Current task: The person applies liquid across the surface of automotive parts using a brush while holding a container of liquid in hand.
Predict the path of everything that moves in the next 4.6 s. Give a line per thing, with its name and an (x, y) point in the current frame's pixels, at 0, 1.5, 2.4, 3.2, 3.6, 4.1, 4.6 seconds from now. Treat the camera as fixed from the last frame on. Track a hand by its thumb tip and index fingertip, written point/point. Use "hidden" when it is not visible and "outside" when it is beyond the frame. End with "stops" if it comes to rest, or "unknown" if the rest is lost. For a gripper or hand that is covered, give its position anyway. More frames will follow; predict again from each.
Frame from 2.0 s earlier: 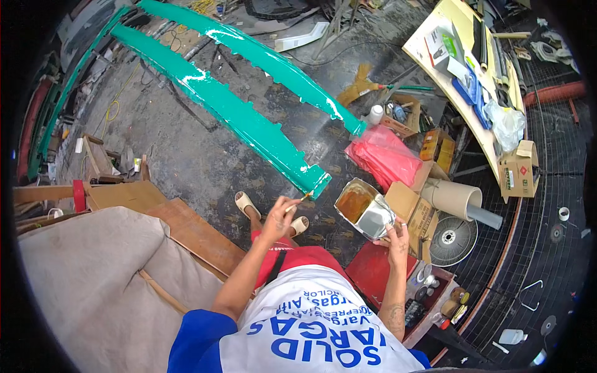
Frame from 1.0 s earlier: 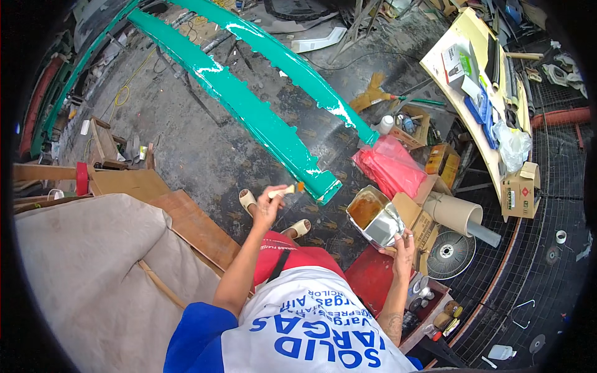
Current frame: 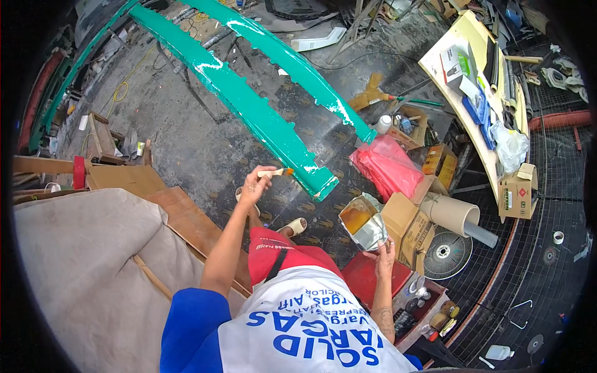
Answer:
small wooden-handled paintbrush: (277, 173) (308, 179) (285, 159) (284, 173) (301, 193) (249, 141) (298, 191)
cut-open metal can of amber liquid: (364, 222) (343, 211) (355, 211) (363, 221) (368, 219) (370, 219) (373, 209)
left hand: (269, 174)/(274, 169) (298, 179)/(305, 173) (280, 158)/(282, 155) (276, 177)/(279, 171) (292, 197)/(296, 192) (243, 145)/(246, 141) (292, 195)/(298, 187)
right hand: (380, 241)/(385, 234) (359, 232)/(368, 224) (371, 230)/(379, 222) (381, 238)/(388, 229) (387, 237)/(391, 229) (392, 237)/(395, 230) (397, 227)/(400, 220)

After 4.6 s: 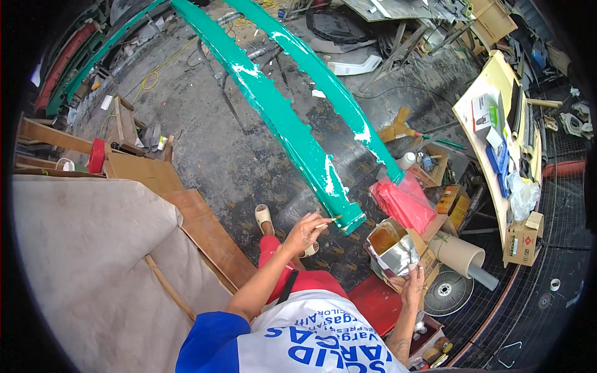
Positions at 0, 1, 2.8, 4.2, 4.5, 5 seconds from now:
small wooden-handled paintbrush: (327, 222) (264, 122) (327, 214) (346, 197) (343, 203) (334, 208)
cut-open metal can of amber liquid: (393, 247) (397, 257) (361, 239) stops
left hand: (321, 225)/(328, 218) (264, 127)/(268, 121) (324, 216)/(330, 216) (345, 192)/(345, 191) (340, 202)/(340, 201) (333, 209)/(335, 210)
right hand: (412, 267)/(415, 260) (412, 281)/(414, 275) (374, 251)/(381, 244) stops

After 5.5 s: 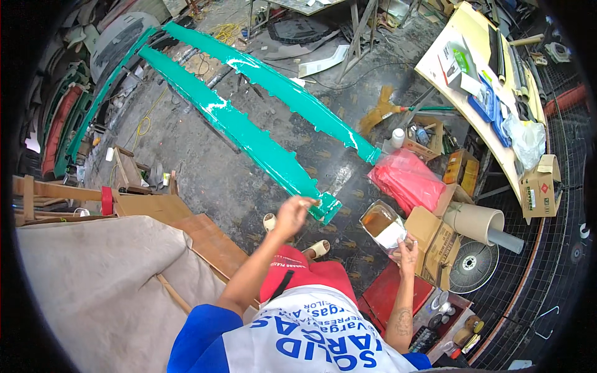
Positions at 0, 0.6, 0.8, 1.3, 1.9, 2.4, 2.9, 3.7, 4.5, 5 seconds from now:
small wooden-handled paintbrush: (309, 202) (333, 191) (315, 184) (270, 167) (303, 191) (269, 168) (312, 190) (295, 164) (280, 147) (344, 215)
cut-open metal can of amber liquid: (384, 227) (358, 201) (344, 197) (346, 191) (384, 216) (375, 234) (355, 225) (352, 223) (356, 228) (352, 225)
left hand: (307, 205)/(310, 204) (332, 194)/(338, 189) (308, 180)/(313, 180) (262, 162)/(267, 163) (303, 194)/(305, 190) (271, 173)/(273, 167) (309, 187)/(312, 186) (296, 159)/(297, 163) (277, 140)/(279, 142) (338, 223)/(344, 222)
right hand: (399, 240)/(405, 234) (377, 216)/(388, 205) (363, 210)/(376, 198) (367, 208)/(377, 198) (403, 236)/(409, 228) (388, 252)/(397, 245) (367, 239)/(377, 231) (364, 238)/(374, 230) (367, 242)/(377, 234) (361, 238)/(372, 231)

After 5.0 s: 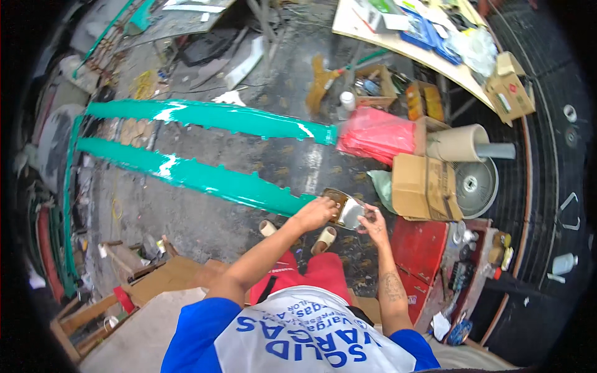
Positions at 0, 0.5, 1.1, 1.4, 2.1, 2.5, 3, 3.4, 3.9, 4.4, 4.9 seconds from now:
small wooden-handled paintbrush: (332, 205) (311, 208) (222, 182) (205, 177) (232, 179) (256, 180) (260, 182) (252, 182) (248, 174) (249, 187) (275, 203)
left hand: (330, 216)/(335, 212) (300, 206)/(304, 205) (210, 182)/(215, 181) (207, 176)/(207, 172) (235, 185)/(237, 178) (253, 195)/(257, 183) (260, 197)/(264, 186) (251, 183)/(254, 180) (239, 175)/(243, 172) (249, 190)/(250, 185) (280, 211)/(281, 208)
right hand: (358, 217)/(365, 205) (359, 216)/(366, 203) (369, 216)/(373, 205) (371, 216)/(375, 204) (367, 218)/(370, 207) (365, 220)/(370, 208) (365, 220)/(370, 208) (364, 219)/(369, 207) (365, 217)/(368, 206) stops

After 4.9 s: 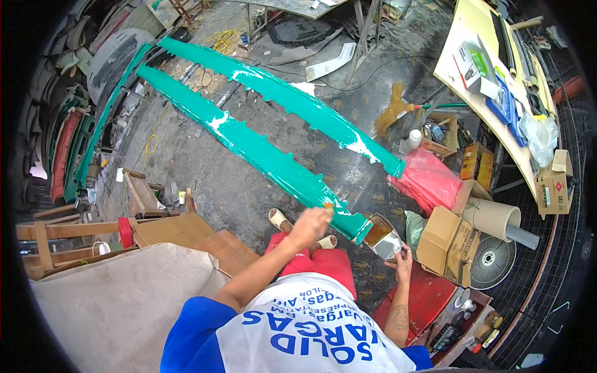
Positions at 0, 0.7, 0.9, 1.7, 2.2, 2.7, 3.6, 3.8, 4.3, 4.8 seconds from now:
small wooden-handled paintbrush: (326, 211) (264, 168) (302, 203) (323, 206) (280, 170) (339, 242) (332, 235) (334, 235) (338, 238) (331, 241)
left hand: (327, 220)/(330, 217) (266, 175)/(268, 168) (300, 206)/(304, 197) (327, 223)/(330, 217) (280, 169)/(282, 169) (334, 246)/(339, 241) (330, 232)/(332, 232) (332, 233)/(333, 232) (334, 238)/(337, 236) (330, 243)/(334, 240)

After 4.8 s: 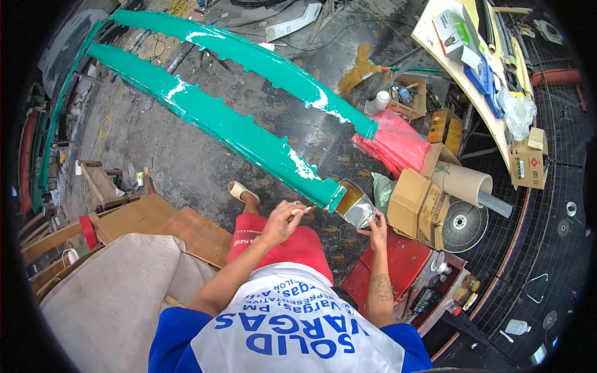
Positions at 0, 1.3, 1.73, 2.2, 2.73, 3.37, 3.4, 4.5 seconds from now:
small wooden-handled paintbrush: (301, 211) (338, 170) (330, 173) (327, 192) (317, 189) (242, 149) (236, 148) (245, 157)
cut-open metal can of amber liquid: (355, 204) (351, 205) (351, 205) (351, 204) (351, 204) (352, 202) (351, 202) (388, 195)
left hand: (300, 213)/(304, 209) (339, 168)/(340, 168) (327, 170)/(328, 168) (324, 198)/(332, 190) (313, 193)/(316, 189) (240, 151)/(242, 149) (232, 146)/(234, 145) (244, 172)/(249, 160)
right hand: (369, 218)/(372, 208) (363, 219)/(370, 207) (364, 219)/(370, 207) (364, 218)/(370, 207) (364, 218)/(369, 207) (365, 216)/(369, 205) (365, 216)/(369, 205) (404, 221)/(410, 217)

